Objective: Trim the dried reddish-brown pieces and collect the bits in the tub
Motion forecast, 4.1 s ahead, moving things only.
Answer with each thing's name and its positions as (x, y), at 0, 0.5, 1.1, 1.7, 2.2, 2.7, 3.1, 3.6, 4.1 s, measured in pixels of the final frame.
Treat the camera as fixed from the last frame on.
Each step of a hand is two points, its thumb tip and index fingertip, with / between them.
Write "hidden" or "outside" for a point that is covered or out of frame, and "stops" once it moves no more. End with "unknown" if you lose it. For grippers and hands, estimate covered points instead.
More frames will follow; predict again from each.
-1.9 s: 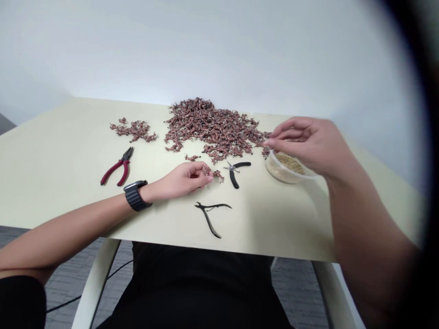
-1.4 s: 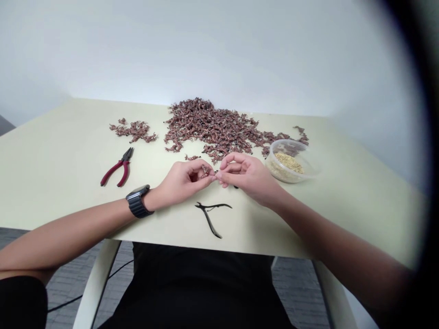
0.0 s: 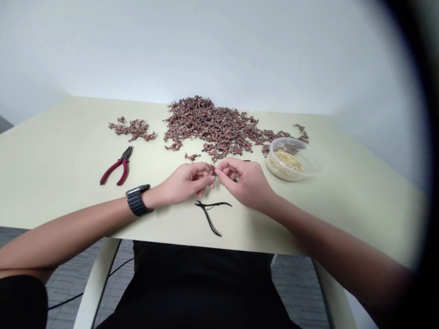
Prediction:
black-handled pliers with silver jaws: (244, 162) (244, 162) (244, 162) (244, 162) (244, 162) (244, 162) (239, 161) (217, 161) (216, 165)
left hand: (218, 179)/(212, 185) (218, 183)/(211, 188) (218, 184)/(210, 189) (213, 181)/(213, 184) (218, 183)/(214, 188) (215, 178)/(212, 172) (208, 169)/(207, 170) (215, 170)/(211, 179) (218, 176)/(200, 191)
right hand: (219, 174)/(219, 176) (220, 177)/(219, 180) (218, 173)/(218, 175) (215, 171)/(217, 178) (219, 177)/(219, 183) (224, 164)/(234, 177) (240, 162)/(248, 170) (230, 151)/(230, 161) (213, 182)/(216, 155)

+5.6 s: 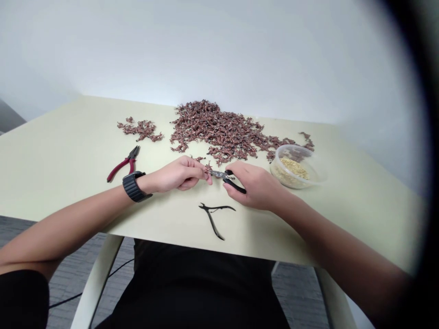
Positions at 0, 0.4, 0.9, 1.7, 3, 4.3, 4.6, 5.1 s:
black-handled pliers with silver jaws: (228, 177) (228, 177) (230, 174) (224, 168) (228, 177) (230, 174) (229, 170) (222, 169)
left hand: (208, 175)/(209, 185) (209, 175)/(204, 185) (209, 165)/(216, 177) (209, 166)/(213, 162) (205, 167)/(214, 155) (207, 167)/(216, 151) (214, 165)/(221, 155) (214, 171)/(217, 154)
right hand: (227, 184)/(225, 175) (227, 184)/(226, 176) (228, 180)/(231, 176) (224, 171)/(225, 181) (228, 168)/(228, 184) (229, 167)/(228, 181) (226, 177)/(228, 174) (223, 174)/(225, 185)

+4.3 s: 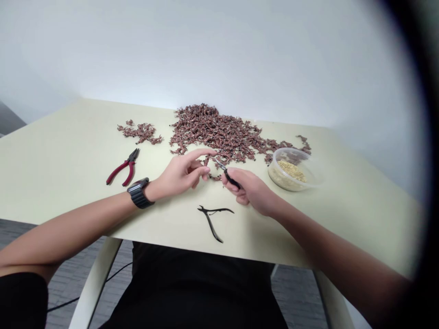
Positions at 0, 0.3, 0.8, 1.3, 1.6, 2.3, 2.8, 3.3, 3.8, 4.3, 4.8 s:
black-handled pliers with silver jaws: (228, 176) (228, 173) (221, 172) (225, 167) (227, 172) (229, 178) (228, 173) (228, 173) (223, 173) (230, 172) (229, 175)
left hand: (206, 169)/(215, 154) (213, 168)/(220, 158) (213, 173)/(216, 156) (211, 169)/(215, 155) (213, 168)/(218, 159) (200, 173)/(216, 164) (213, 167)/(217, 157) (213, 168)/(217, 157) (209, 176)/(216, 160) (212, 168)/(218, 158) (211, 167)/(220, 162)
right hand: (227, 169)/(227, 184) (225, 179)/(227, 177) (221, 176)/(224, 187) (228, 169)/(229, 181) (223, 179)/(225, 178) (225, 170)/(224, 190) (225, 178)/(227, 179) (224, 178)/(229, 181) (226, 174)/(231, 187) (226, 179)/(233, 180) (227, 181)/(230, 181)

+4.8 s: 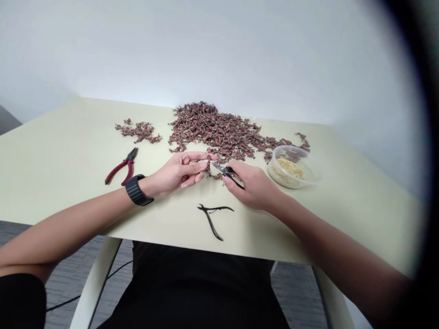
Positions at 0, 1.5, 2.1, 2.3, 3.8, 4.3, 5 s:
left hand: (209, 165)/(219, 160) (208, 172)/(216, 156) (211, 168)/(209, 156) (212, 168)/(210, 157) (212, 167)/(213, 158) (212, 167)/(212, 159) (205, 175)/(210, 162)
right hand: (226, 180)/(229, 179) (225, 173)/(231, 185) (224, 177)/(229, 180) (224, 179)/(227, 180) (226, 178)/(231, 179) (225, 179)/(233, 181) (226, 170)/(228, 187)

